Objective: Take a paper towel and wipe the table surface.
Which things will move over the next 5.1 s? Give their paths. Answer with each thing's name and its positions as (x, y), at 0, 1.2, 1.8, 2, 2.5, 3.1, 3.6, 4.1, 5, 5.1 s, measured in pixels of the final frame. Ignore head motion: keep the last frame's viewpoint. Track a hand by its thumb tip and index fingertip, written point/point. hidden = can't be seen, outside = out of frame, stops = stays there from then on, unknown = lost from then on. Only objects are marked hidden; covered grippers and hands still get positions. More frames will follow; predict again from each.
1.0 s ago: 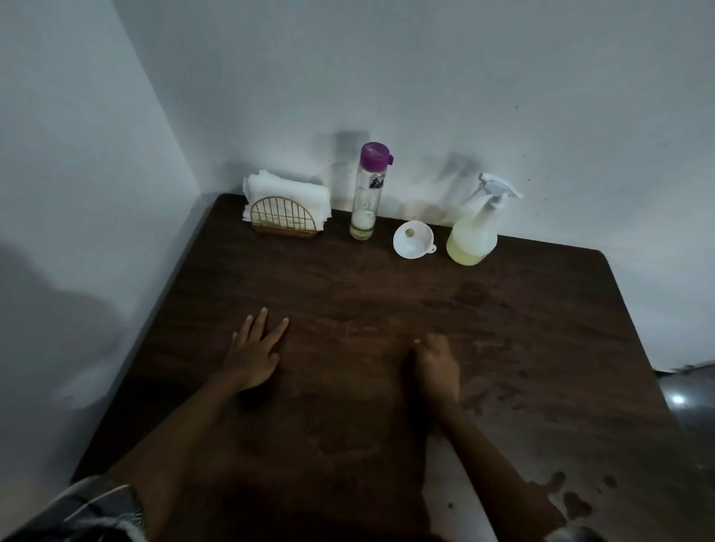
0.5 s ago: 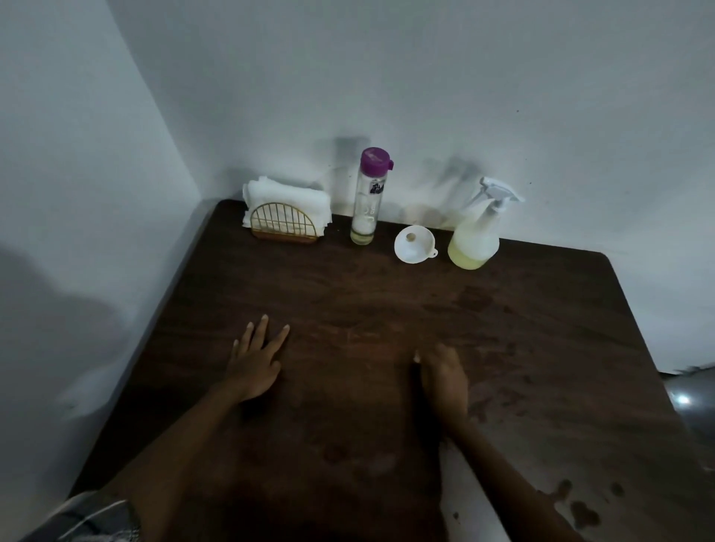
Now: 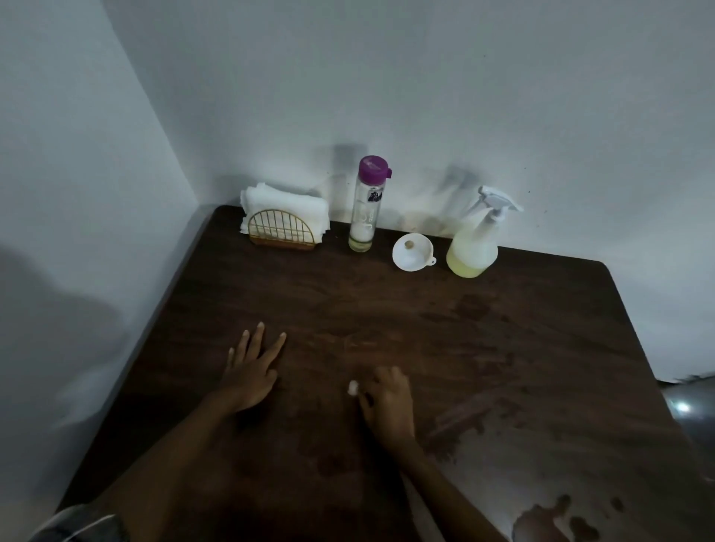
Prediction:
crumpled white paper towel: (354, 388) (306, 390) (350, 426) (453, 394) (465, 418) (458, 421) (308, 437) (288, 465) (405, 409) (439, 421)
left hand: (274, 368)/(282, 328) (268, 368)/(280, 329) (275, 365)/(281, 328) (281, 378)/(285, 343) (293, 411)/(295, 378) (286, 409)/(294, 375) (265, 437)/(274, 397) (261, 441)/(270, 401) (279, 437)/(291, 400) (293, 429)/(306, 395)
right hand: (359, 384)/(364, 394) (333, 393)/(336, 399) (353, 427)/(356, 433) (462, 398)/(459, 407) (475, 420)/(472, 429) (469, 422)/(466, 433) (310, 438)/(316, 448) (287, 462)/(295, 467) (411, 413)/(412, 423) (446, 428)/(445, 436)

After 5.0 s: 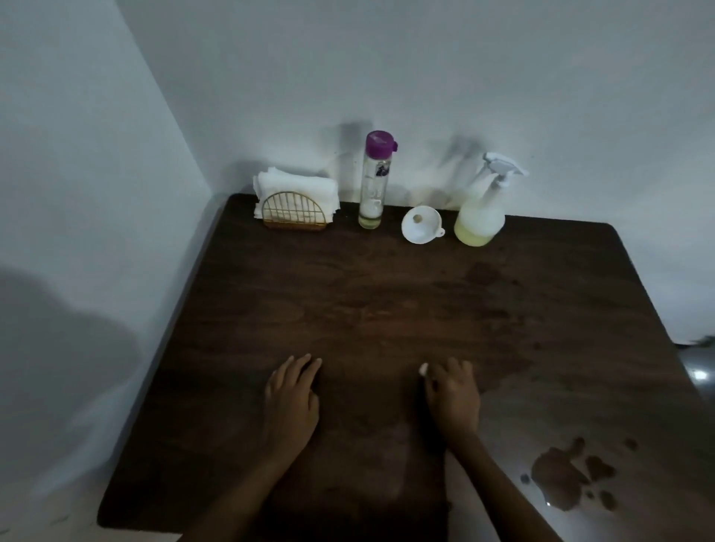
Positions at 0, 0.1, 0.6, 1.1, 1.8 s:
crumpled white paper towel: (423, 369) (457, 377) (398, 418) (582, 434) outside
left hand: (308, 401)/(316, 367) (320, 392)/(330, 362) (365, 383)/(384, 365) (578, 425)/(593, 427) outside
right hand: (430, 371)/(432, 381) (464, 383)/(463, 391) (396, 416)/(396, 424) (583, 437)/(582, 428) outside

